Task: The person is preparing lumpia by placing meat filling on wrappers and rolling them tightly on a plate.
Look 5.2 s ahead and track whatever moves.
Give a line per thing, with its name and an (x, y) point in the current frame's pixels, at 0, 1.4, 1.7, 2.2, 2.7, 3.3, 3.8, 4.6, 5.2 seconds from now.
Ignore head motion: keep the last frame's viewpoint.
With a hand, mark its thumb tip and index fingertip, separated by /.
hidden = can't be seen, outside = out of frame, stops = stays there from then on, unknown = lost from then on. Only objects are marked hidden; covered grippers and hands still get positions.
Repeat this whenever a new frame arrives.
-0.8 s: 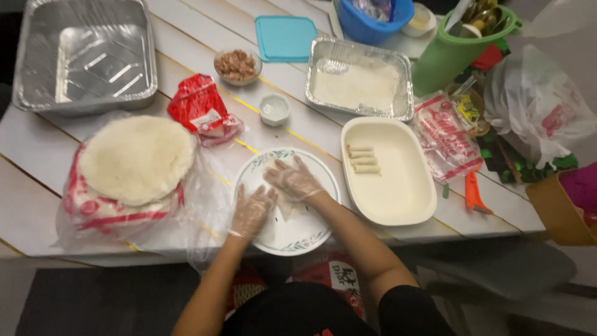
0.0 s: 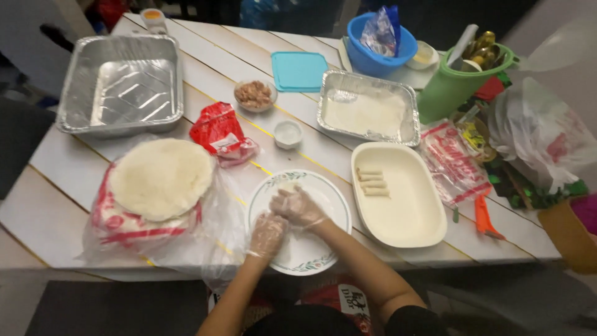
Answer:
lumpia wrapper with meat filling: (297, 224) (293, 217) (294, 214) (296, 209) (293, 209) stops
left hand: (277, 225)/(280, 222) (271, 196)/(280, 190) (271, 196)/(279, 189) (261, 197)/(273, 184) (282, 224)/(290, 220) (294, 228)/(292, 226) (295, 232)/(294, 224) (298, 219)/(290, 219) (296, 225)/(293, 226)
right hand: (276, 212)/(275, 210) (296, 183)/(289, 183) (285, 193)/(283, 189) (315, 195)/(300, 184) (312, 224)/(303, 217) (318, 235)/(306, 226) (313, 226)/(306, 222) (303, 218)/(311, 216) (315, 199)/(314, 195)

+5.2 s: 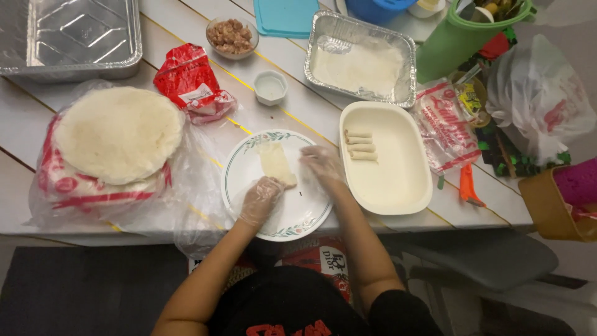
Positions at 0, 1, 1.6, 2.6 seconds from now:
right hand: (301, 160)/(299, 156) (293, 182)/(290, 176) (297, 189)/(293, 182) (288, 171)/(287, 175)

